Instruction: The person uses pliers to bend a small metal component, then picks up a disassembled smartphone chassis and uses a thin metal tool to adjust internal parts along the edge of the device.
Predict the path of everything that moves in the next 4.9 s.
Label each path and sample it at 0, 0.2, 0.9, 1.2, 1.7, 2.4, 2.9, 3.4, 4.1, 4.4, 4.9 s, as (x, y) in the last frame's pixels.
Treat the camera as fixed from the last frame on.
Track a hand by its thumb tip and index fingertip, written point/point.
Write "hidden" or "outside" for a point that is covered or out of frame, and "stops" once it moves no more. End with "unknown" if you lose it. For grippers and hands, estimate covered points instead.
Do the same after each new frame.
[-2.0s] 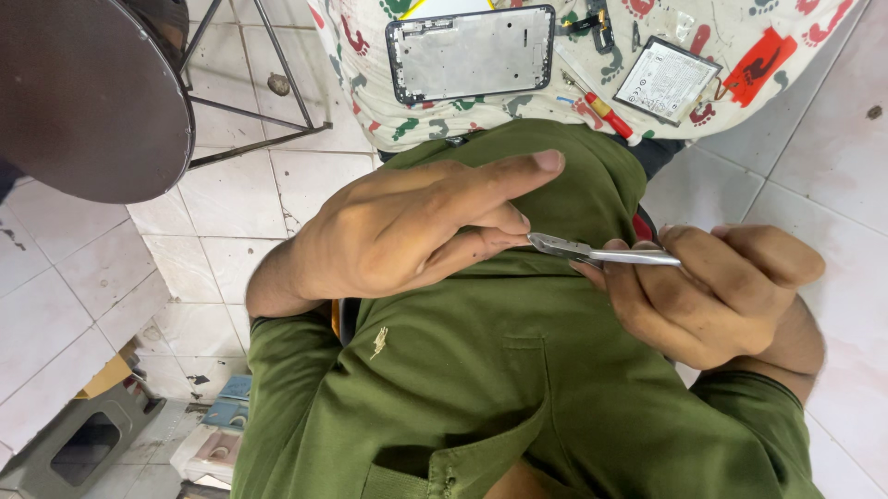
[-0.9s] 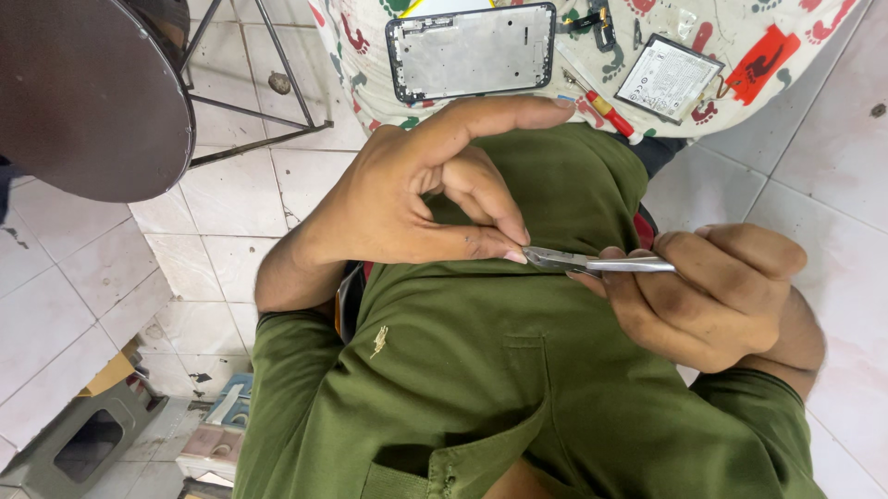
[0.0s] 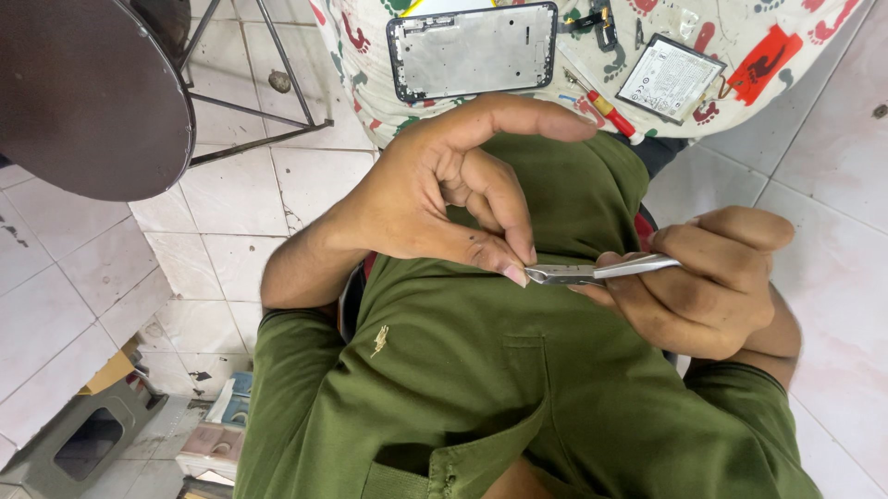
silver metal pliers: (597, 272) (597, 272) (595, 268) (629, 248) (605, 261) (599, 260) (595, 262) (596, 260) (596, 262) (593, 264) (592, 273)
left hand: (510, 262)/(563, 125) (511, 263)/(559, 128) (508, 254)/(546, 140) (509, 251)/(516, 147) (521, 264)/(512, 167) (510, 265)/(513, 161) (511, 272)/(512, 172) (513, 273)/(511, 178) (511, 272)/(503, 195) (509, 273)/(502, 200) (512, 275)/(500, 205)
right hand: (580, 276)/(610, 279) (582, 275)/(613, 281) (587, 260)/(614, 279) (592, 272)/(645, 264) (571, 284)/(620, 272) (570, 276)/(612, 267) (562, 279)/(608, 268) (563, 269)/(601, 261) (564, 272)/(607, 265) (568, 273)/(608, 265) (574, 278)/(620, 272)

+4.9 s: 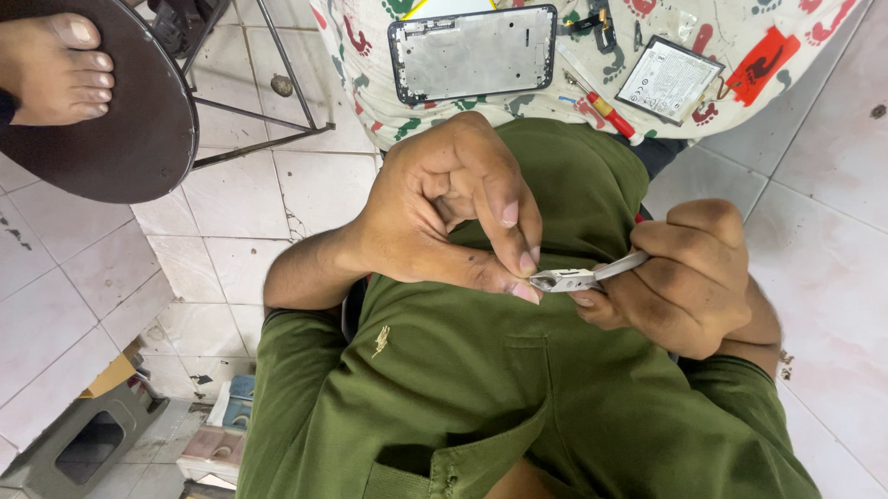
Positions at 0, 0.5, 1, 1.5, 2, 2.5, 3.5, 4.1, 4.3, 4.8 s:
silver metal pliers: (591, 276) (589, 277) (588, 277) (588, 274) (586, 276) (587, 275) (584, 272) (609, 245) (597, 251) (579, 255)
left hand: (511, 278)/(499, 208) (509, 280)/(493, 210) (509, 278)/(493, 214) (504, 280)/(490, 206) (507, 278)/(491, 211) (507, 276)/(491, 210) (503, 274)/(487, 212) (500, 269)/(518, 240) (502, 271)/(512, 242) (508, 292)/(507, 248)
right hand: (572, 280)/(619, 274) (565, 286)/(615, 277) (562, 292)/(613, 278) (572, 268)/(613, 274) (562, 278)/(606, 277) (560, 276)/(608, 275) (561, 273)/(609, 273) (581, 253)/(620, 242) (572, 265)/(613, 253) (558, 274)/(598, 256)

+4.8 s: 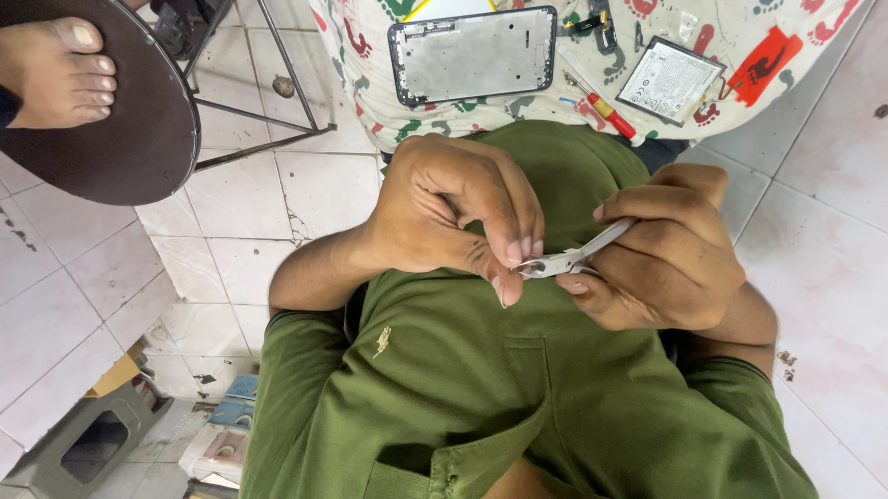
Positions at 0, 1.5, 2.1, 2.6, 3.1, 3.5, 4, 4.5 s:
silver metal pliers: (579, 255) (584, 270) (587, 270) (609, 266) stops
tiny metal component: (518, 269) (521, 271) (525, 269) (546, 267) (546, 274) (547, 267) stops
left hand: (507, 293)/(506, 248) (509, 291)/(501, 252) (512, 284)/(508, 249) (530, 268)/(538, 247) (537, 280)/(542, 254) (526, 269)/(541, 248) stops
right hand: (557, 274)/(598, 256) (564, 272)/(614, 270) (571, 272)/(619, 274) (578, 265)/(636, 269) (574, 291)/(621, 265) (587, 276)/(634, 263) stops

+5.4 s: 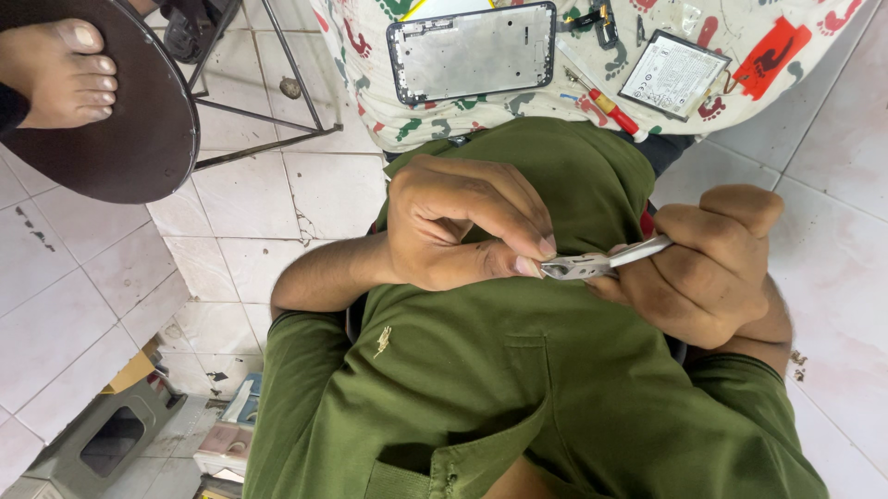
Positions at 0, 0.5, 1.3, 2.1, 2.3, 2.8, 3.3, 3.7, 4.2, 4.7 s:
silver metal pliers: (608, 261) (621, 117) (610, 100) stops
tiny metal component: (541, 265) hidden hidden (551, 214) (547, 214) (548, 228) (551, 228) (560, 238) stops
left hand: (527, 268)/(534, 248) (515, 223)/(507, 199) (535, 221)/(526, 196) (545, 217)/(541, 204) (543, 210)/(534, 202) (546, 223)/(536, 212) (544, 226)/(538, 216) (546, 232)/(550, 221) stops
right hand: (584, 267)/(634, 266) (608, 141)/(648, 149) (578, 184)/(590, 158) (556, 216)/(573, 203) (548, 217)/(572, 207) (549, 237)/(568, 222) (549, 235)/(575, 219) (565, 235)/(583, 220) (559, 236)/(576, 219) (567, 228)/(579, 218)

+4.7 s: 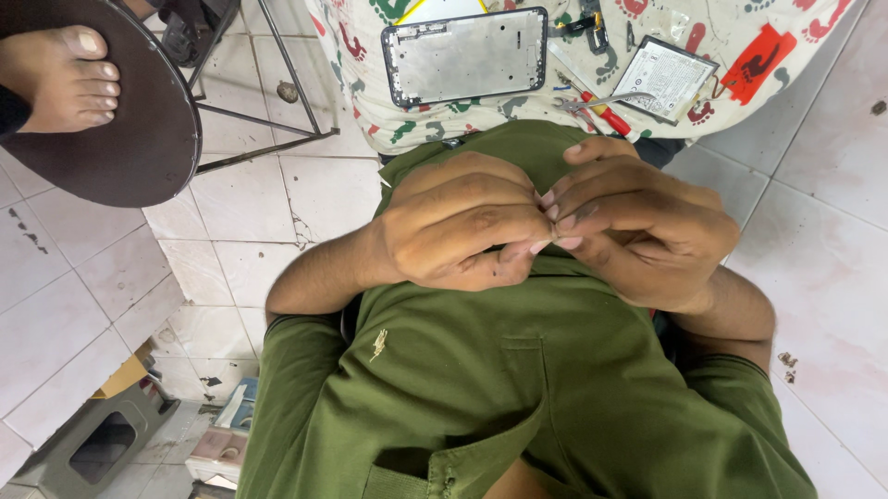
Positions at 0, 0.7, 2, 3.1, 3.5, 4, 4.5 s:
blue-edged smartphone chassis: (465, 57) (468, 57) (415, 94) (384, 109) (394, 118) (406, 125) (463, 175)
left hand: (541, 233)/(542, 220) (453, 70)/(427, 4) (382, 87)/(371, 67) (347, 82)/(341, 68) (351, 87)/(348, 70) (369, 93)/(366, 76) (441, 177)/(442, 143)
right hand: (563, 230)/(574, 220) (512, 56)/(514, 46) (565, 62)/(569, 48) (611, 23)/(605, 1) (612, 83)/(615, 73) (570, 100)/(559, 91) (598, 89)/(603, 78)

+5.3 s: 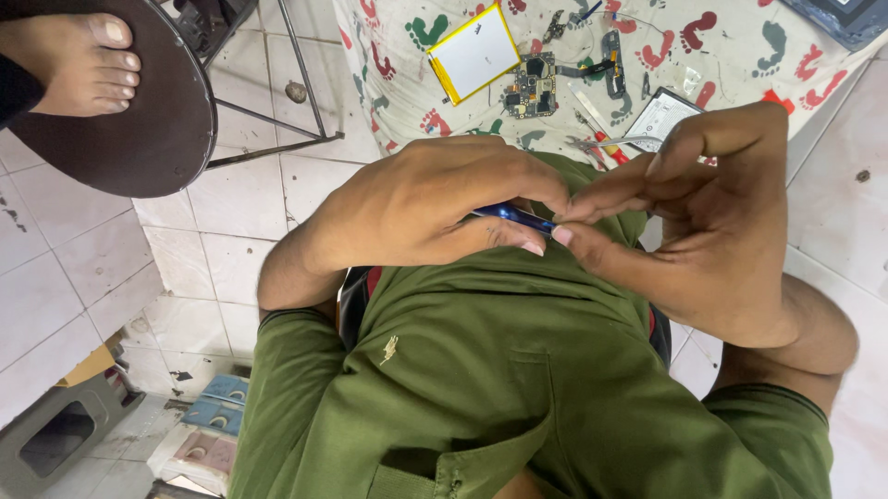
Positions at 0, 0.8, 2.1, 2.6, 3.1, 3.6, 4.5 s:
blue-edged smartphone chassis: (516, 218) (543, 197) (508, 190) (509, 187) (510, 185) (564, 181) (570, 196)
left hand: (535, 250)/(549, 203) (536, 195)/(534, 159) (476, 182)/(477, 156) (477, 177)/(477, 152) (480, 176)/(480, 150) (531, 192)/(530, 166) (544, 211)/(545, 195)
right hand: (580, 232)/(673, 155) (576, 189)/(576, 148) unknown

